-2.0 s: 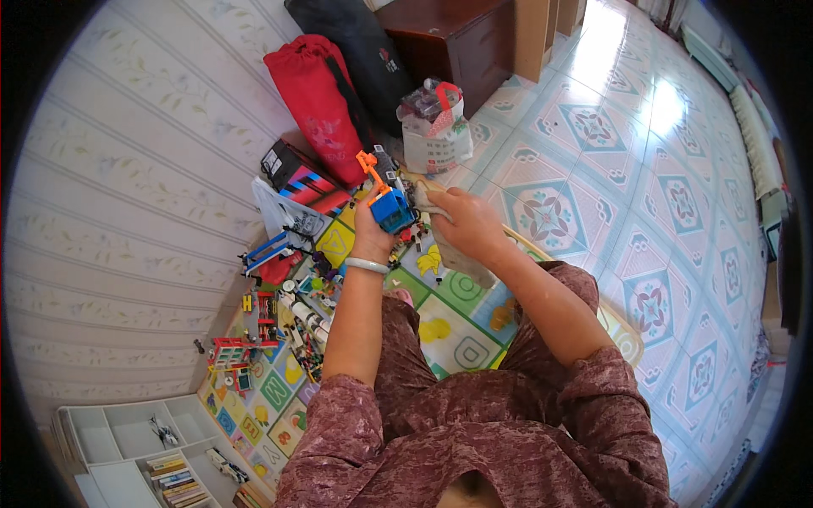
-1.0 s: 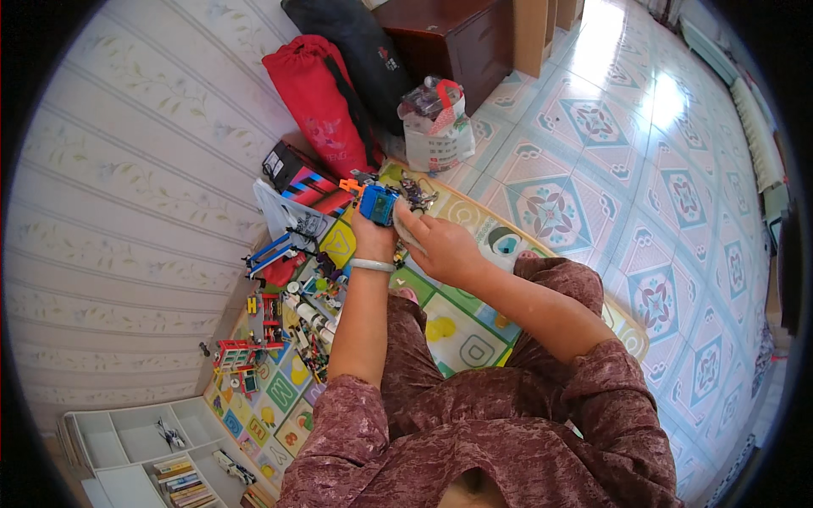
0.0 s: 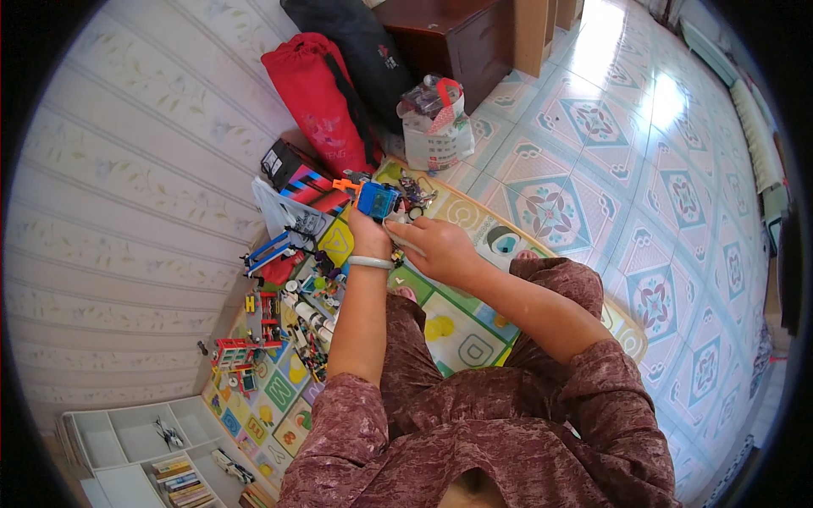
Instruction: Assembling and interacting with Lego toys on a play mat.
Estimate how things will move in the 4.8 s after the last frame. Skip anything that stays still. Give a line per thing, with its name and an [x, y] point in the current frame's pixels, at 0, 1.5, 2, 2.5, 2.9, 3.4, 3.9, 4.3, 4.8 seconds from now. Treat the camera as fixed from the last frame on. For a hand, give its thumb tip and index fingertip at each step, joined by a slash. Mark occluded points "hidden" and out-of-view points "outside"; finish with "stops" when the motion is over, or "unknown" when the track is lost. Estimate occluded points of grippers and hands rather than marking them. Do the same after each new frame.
blue Lego truck with orange crane: [372, 197] [372, 196] [374, 190] [391, 193] [396, 192] [400, 196] [402, 195] [389, 182] [382, 176]
grey cleaning cloth: [403, 237] [406, 226] [411, 239] [426, 207] [460, 253] [448, 242] [451, 248] [424, 198] [419, 195]
left hand: [359, 189]/[372, 186] [357, 187]/[369, 181] [361, 181]/[380, 171] [378, 179]/[396, 167] [381, 177]/[401, 168] [386, 178]/[399, 178] [389, 177]/[401, 171] [382, 178]/[391, 177] [374, 178]/[384, 177]
right hand: [411, 248]/[395, 227] [412, 240]/[402, 215] [414, 242]/[406, 223] [431, 216]/[426, 192] [448, 209]/[440, 190] [439, 222]/[435, 206] [443, 217]/[439, 202] [426, 227]/[421, 203] [426, 224]/[417, 197]

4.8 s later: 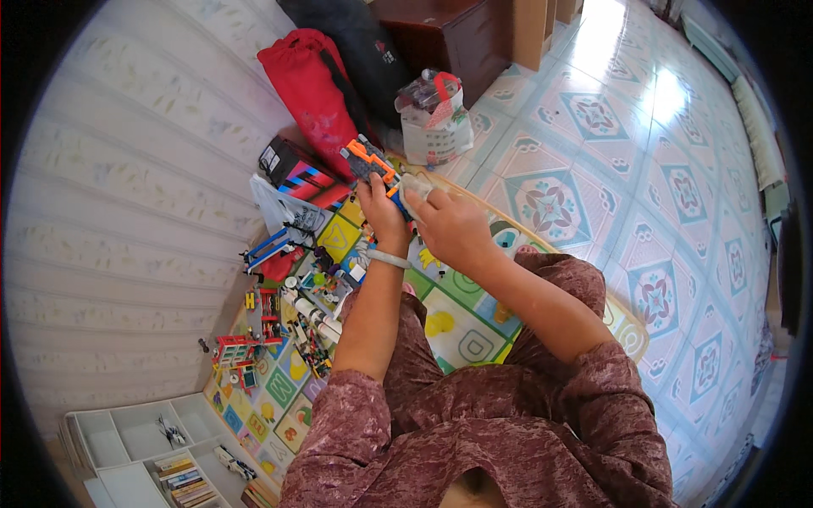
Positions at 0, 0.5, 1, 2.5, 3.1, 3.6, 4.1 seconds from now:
blue Lego truck with orange crane: [379, 171] [373, 169] [375, 174] [388, 181] [373, 186] [397, 193] [393, 192]
grey cleaning cloth: [415, 190] [414, 191] [418, 185] [452, 253] [456, 256] [434, 199] [452, 246]
left hand: [370, 173]/[380, 172] [371, 173]/[378, 177] [366, 174]/[374, 175] [370, 175]/[378, 169] [356, 178]/[369, 165] [381, 175]/[402, 164] [380, 177]/[403, 164]
right hand: [422, 219]/[413, 192] [421, 218]/[406, 191] [426, 216]/[412, 182] [432, 208]/[432, 182] [443, 215]/[436, 198] [438, 203]/[429, 181] [445, 205]/[435, 186]

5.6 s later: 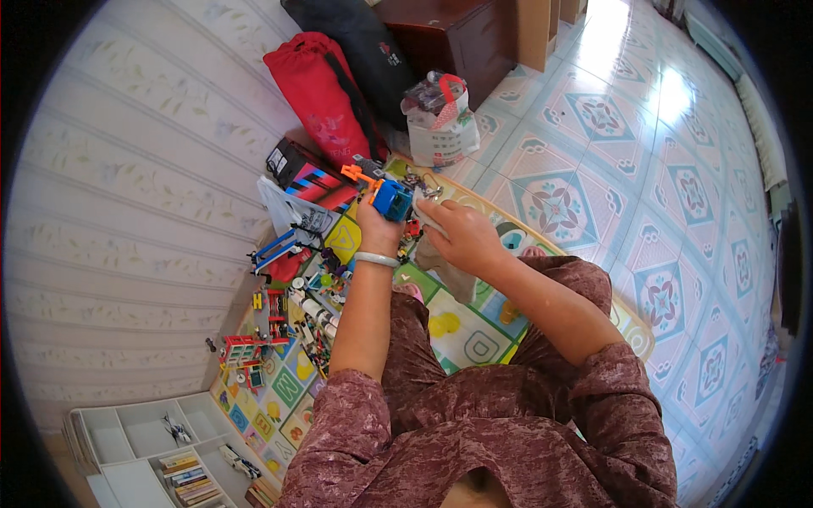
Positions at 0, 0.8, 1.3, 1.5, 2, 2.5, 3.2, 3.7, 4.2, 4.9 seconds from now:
blue Lego truck with orange crane: [385, 193] [389, 181] [402, 180] [393, 177] [320, 218] [361, 262] [357, 238] [358, 236] stops
grey cleaning cloth: [442, 264] [434, 268] [417, 199] [421, 212] [459, 218] [438, 236] [449, 251] [454, 260] [453, 264] [445, 263]
left hand: [370, 184]/[381, 176] [373, 180]/[383, 176] [393, 178]/[402, 173] [374, 177]/[383, 172] [303, 218]/[314, 213] [359, 266]/[355, 263] [352, 236]/[354, 241] [356, 234]/[360, 241] [360, 239]/[350, 240] [336, 260]/[332, 259]
right hand: [431, 232]/[423, 202] [423, 231]/[419, 200] [425, 209]/[423, 193] [426, 216]/[424, 203] [453, 187]/[456, 176] [460, 214]/[456, 199] [475, 251]/[468, 236] [478, 250]/[472, 241] [474, 247]/[470, 240] [467, 260]/[463, 244]

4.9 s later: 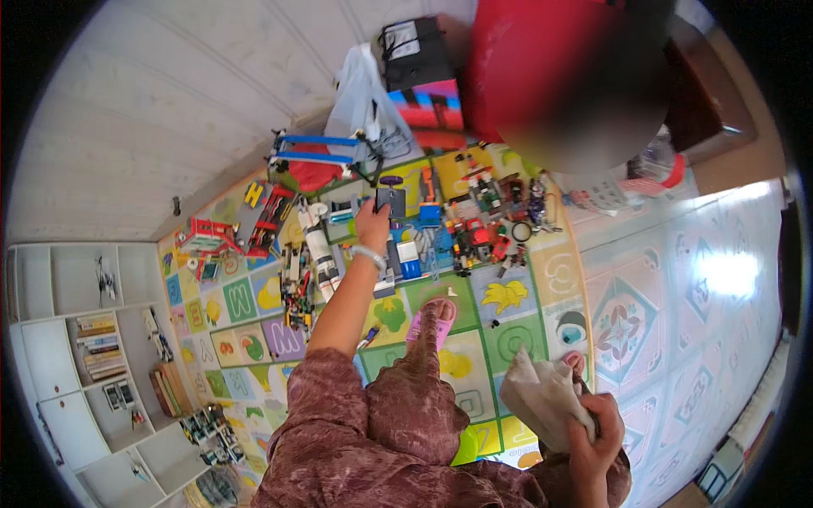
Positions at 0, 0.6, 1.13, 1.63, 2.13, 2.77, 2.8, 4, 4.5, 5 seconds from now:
grey cleaning cloth: [544, 396] [570, 399] [630, 386] [620, 364] [629, 371] [617, 383] [608, 390] hidden hidden [595, 370]
black toy vehicle with purple wheels: [390, 203] [602, 334] [696, 338] [691, 314] [697, 325] [689, 323] [688, 320] [612, 291] [610, 293] [622, 304]
left hand: [385, 207]/[380, 201] [588, 307]/[602, 285] unknown
right hand: [567, 419]/[579, 402] [611, 349]/[601, 331] [690, 340]/[666, 331] [683, 320]/[658, 312] [694, 327]/[672, 316] [683, 329]/[658, 327] [675, 328]/[653, 326] [648, 308]/[652, 302] [642, 311]/[648, 302] [658, 309]/[662, 300]

